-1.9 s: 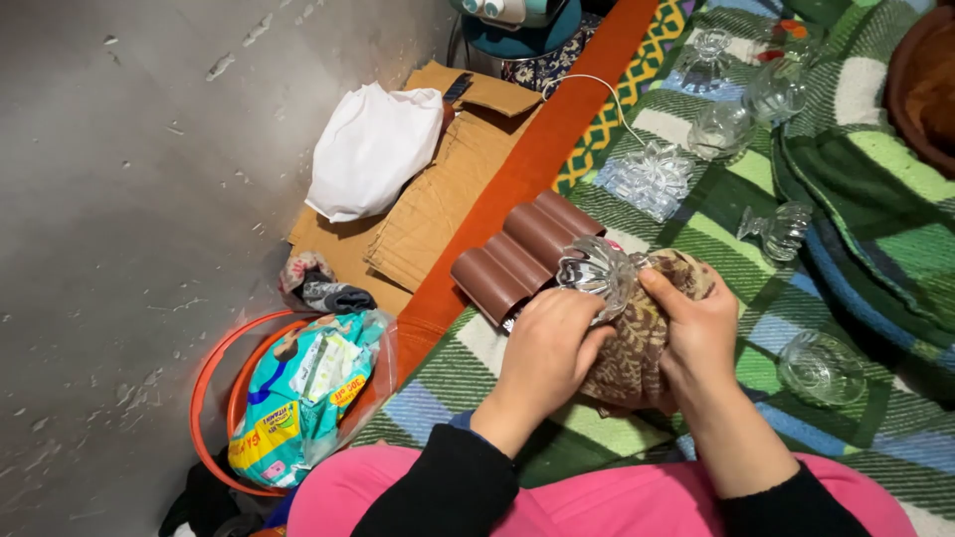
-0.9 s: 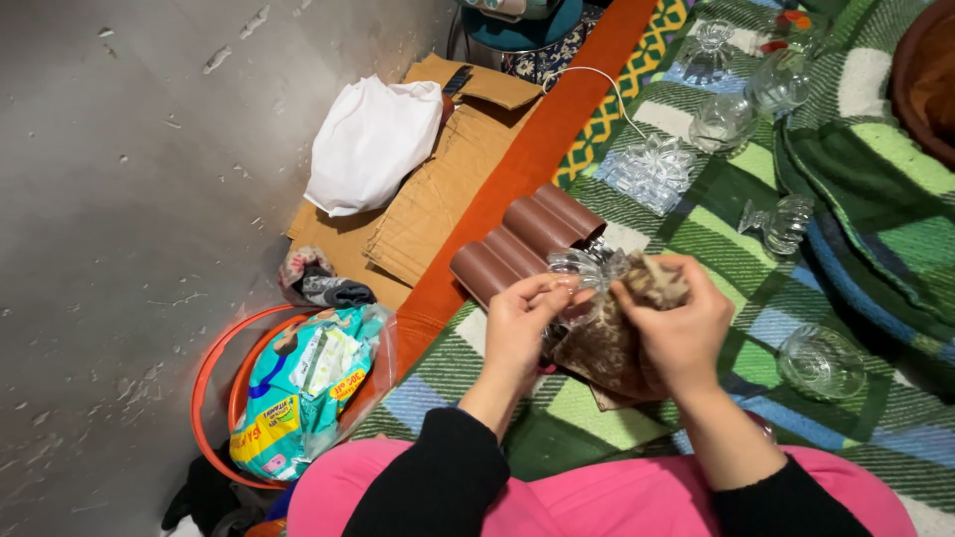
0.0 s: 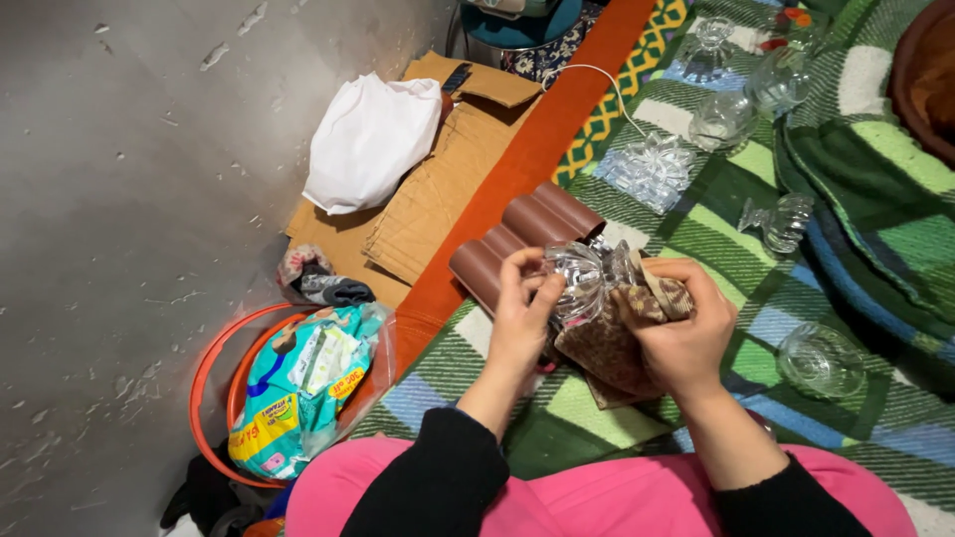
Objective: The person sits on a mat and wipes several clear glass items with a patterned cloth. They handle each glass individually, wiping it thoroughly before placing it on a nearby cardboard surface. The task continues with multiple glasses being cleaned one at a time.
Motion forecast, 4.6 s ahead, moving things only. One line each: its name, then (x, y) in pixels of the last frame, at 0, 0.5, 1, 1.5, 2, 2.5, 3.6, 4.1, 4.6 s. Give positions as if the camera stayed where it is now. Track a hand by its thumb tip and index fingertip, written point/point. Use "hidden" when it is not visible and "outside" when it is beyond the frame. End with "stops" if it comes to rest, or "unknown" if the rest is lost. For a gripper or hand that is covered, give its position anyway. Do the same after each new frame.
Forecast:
clear fluted glass dessert cup: (582, 279) (568, 276) (580, 277) (568, 278) (579, 306) (591, 293) (548, 274) (548, 280) (574, 253)
brown and beige patterned cloth: (624, 331) (618, 332) (622, 342) (603, 373) (624, 330) (624, 360) (648, 342) (664, 343) (664, 343)
left hand: (562, 276)/(540, 254) (540, 268)/(532, 229) (611, 346)/(521, 219) (591, 319)/(533, 220) (582, 329)/(581, 256) (601, 318)/(574, 257) (504, 257)/(526, 258) (529, 272)/(551, 275) (517, 268)/(560, 273)
right hand: (611, 286)/(645, 273) (615, 297)/(639, 272) (606, 286)/(617, 274) (568, 347)/(571, 307) (583, 341)/(596, 286) (622, 310)/(634, 263) (645, 303)/(657, 266) (563, 349)/(574, 273) (554, 302)/(584, 267)

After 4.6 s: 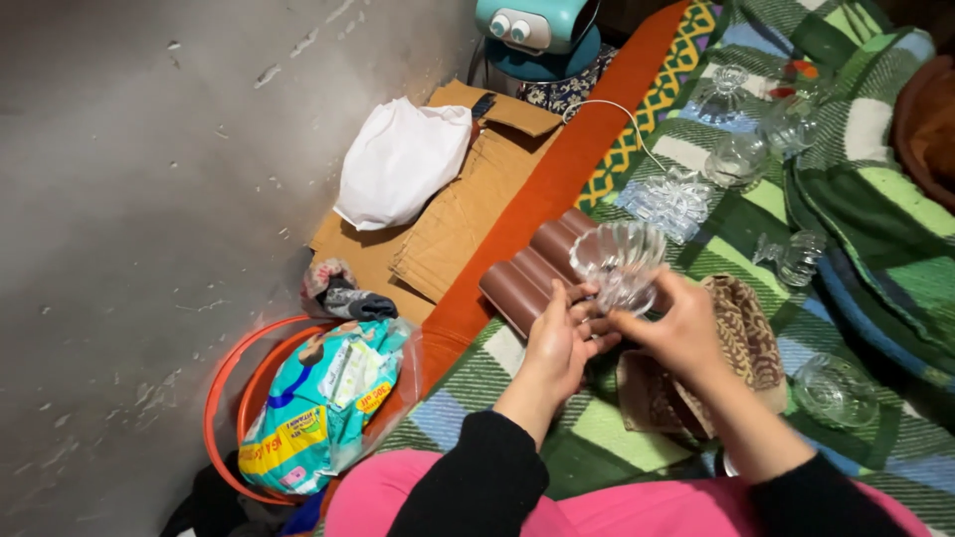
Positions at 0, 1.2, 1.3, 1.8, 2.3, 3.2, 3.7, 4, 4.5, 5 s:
clear fluted glass dessert cup: (616, 268) (577, 172) (560, 167) (463, 211) (463, 225) stops
clear fluted glass dessert cup: (792, 255) (792, 255) (792, 255) (792, 255) (792, 255) (792, 255) (792, 255) (797, 250) (805, 241) (782, 234)
left hand: (553, 282)/(594, 289) (532, 271)/(556, 274) (524, 271)/(547, 274) (488, 280)/(497, 277) (491, 278)/(497, 276) (557, 263)/(564, 252) (570, 264)/(584, 259) (570, 263)/(584, 259) (572, 262)/(587, 258) (577, 270)/(588, 264)
right hand: (592, 316)/(622, 284) (570, 178)/(590, 146) (556, 173)/(572, 138) (466, 220)/(465, 186) (474, 238)/(472, 201) (711, 171)/(724, 148) (743, 149)/(790, 133) (721, 152)/(778, 127) (775, 254)/(801, 209) (770, 277)/(781, 208)

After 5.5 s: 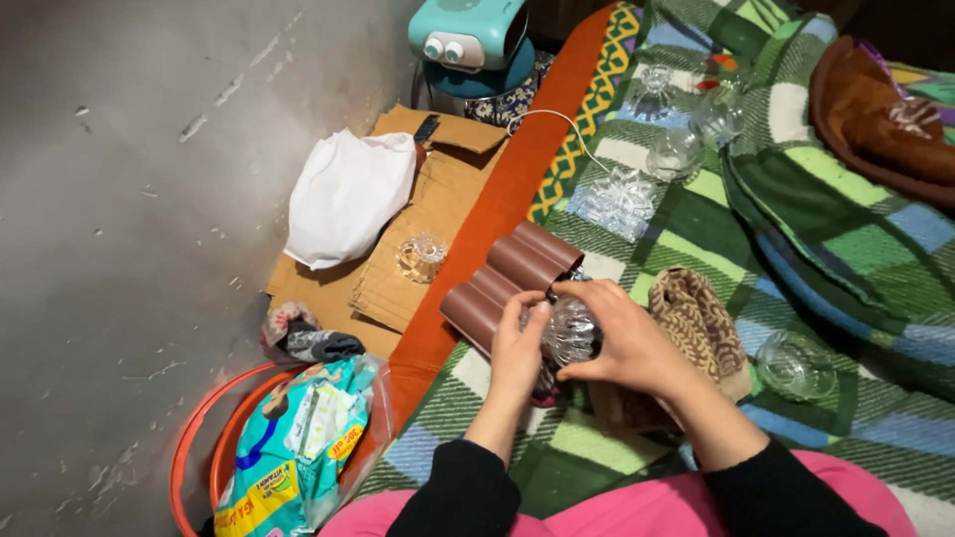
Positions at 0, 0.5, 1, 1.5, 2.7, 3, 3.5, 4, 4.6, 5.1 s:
clear fluted glass dessert cup: (569, 330) (542, 313) (539, 309) (529, 330) (554, 303) (545, 306) (547, 307) (560, 303) stops
brown and beige patterned cloth: (686, 343) (655, 360) (641, 370) (580, 379) (578, 388) (566, 379) (570, 378) (580, 387) stops
left hand: (548, 304)/(546, 292) (503, 295)/(517, 294) (502, 292)/(519, 289) (510, 292)/(515, 295) (543, 305)/(521, 276) (532, 299)/(518, 281) (530, 297)/(524, 278) (542, 305)/(533, 273) stops
right hand: (559, 381)/(554, 289) (632, 302)/(671, 270) (659, 331)/(628, 303) (546, 382)/(540, 306) (558, 339)/(562, 281) (546, 350)/(557, 294) (545, 363)/(558, 294) (570, 328)/(564, 287) (574, 323)/(564, 285) (567, 330)/(563, 288)

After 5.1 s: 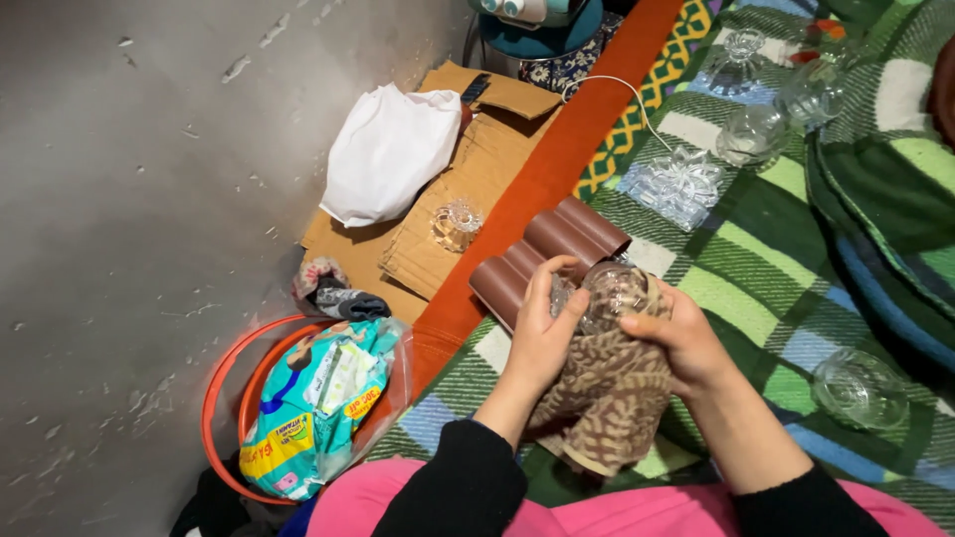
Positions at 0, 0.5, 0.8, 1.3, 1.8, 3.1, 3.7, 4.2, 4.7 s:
left hand: (587, 291)/(575, 261) (576, 280)/(574, 265) (588, 293)/(568, 260) (596, 296)/(578, 262) (593, 295)/(572, 263) (592, 291)/(577, 251) (601, 296)/(576, 252) (579, 283)/(566, 253) (568, 285)/(563, 264)
right hand: (603, 323)/(604, 276) (581, 354)/(593, 285) (593, 337)/(595, 268) (609, 320)/(606, 274) (594, 327)/(602, 275) (613, 318)/(614, 267) (609, 326)/(614, 270) (589, 350)/(600, 277) (577, 353)/(587, 282)

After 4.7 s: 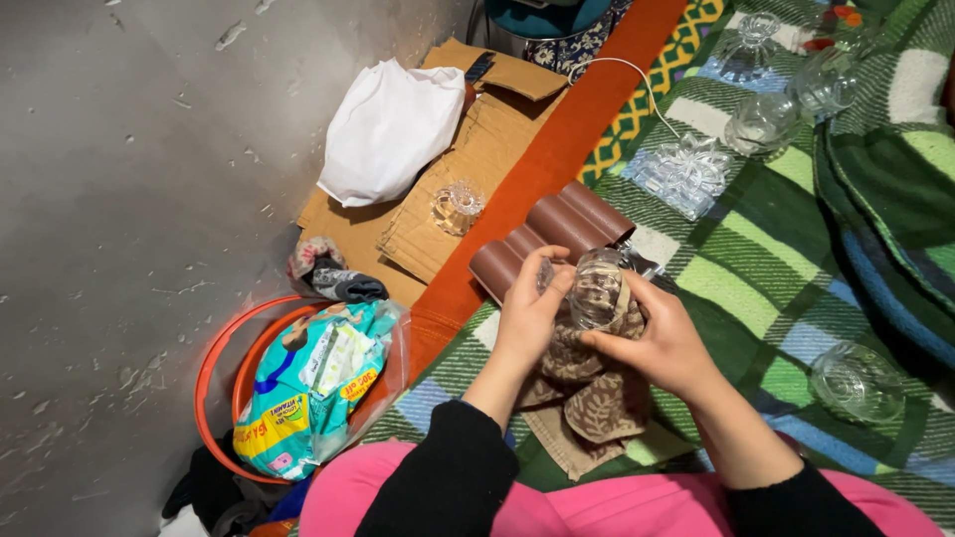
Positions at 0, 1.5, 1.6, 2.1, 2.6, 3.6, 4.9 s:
clear fluted glass dessert cup: (589, 288) (609, 277) (605, 281) (600, 278) (607, 277) (608, 274) (598, 280)
brown and beige patterned cloth: (594, 376) (602, 375) (600, 376) (606, 372) (606, 371) (611, 368) (649, 325)
left hand: (571, 273)/(567, 251) (594, 280)/(584, 236) (591, 278)/(583, 248) (602, 292)/(580, 239) (599, 292)/(579, 234) (583, 288)/(550, 224) (627, 335)/(560, 232)
right hand: (579, 342)/(591, 270) (615, 303)/(617, 259) (598, 320)/(611, 262) (631, 297)/(619, 259) (627, 305)/(622, 258) (643, 303)/(629, 257) (644, 276)/(665, 222)

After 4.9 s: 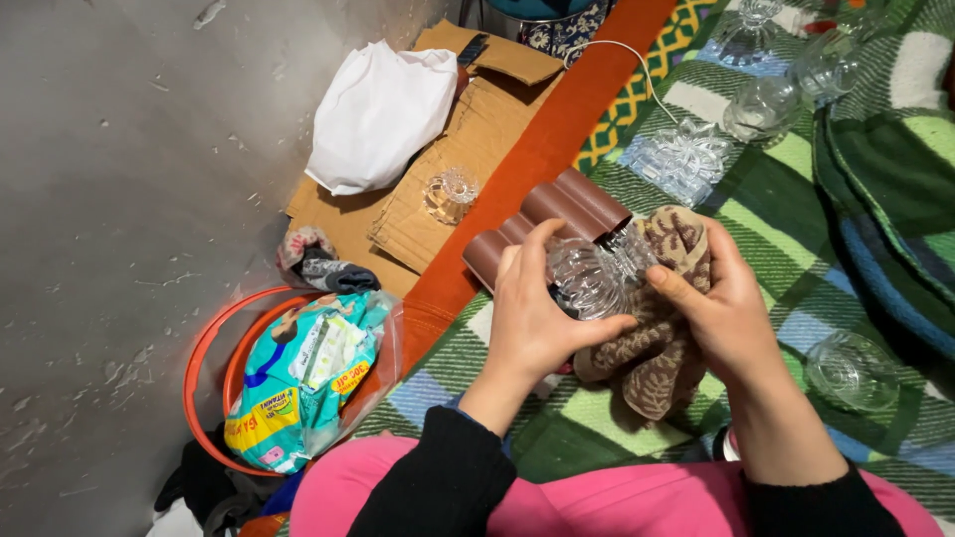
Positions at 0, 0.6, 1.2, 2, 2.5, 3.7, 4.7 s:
brown and beige patterned cloth: (651, 321) (658, 321) (658, 324) (650, 329) (656, 335) (638, 334) (689, 327)
left hand: (629, 331)/(560, 225) (648, 347)/(573, 213) (646, 345)/(563, 205) (613, 301)/(580, 229) (625, 345)/(599, 233) (628, 332)/(602, 226) (589, 301)/(585, 227)
right hand: (646, 270)/(667, 214) (649, 261)/(671, 251) (656, 259)/(681, 259) (639, 300)/(662, 244) (647, 285)/(652, 256) (647, 290)/(655, 265) (710, 252)/(757, 223)

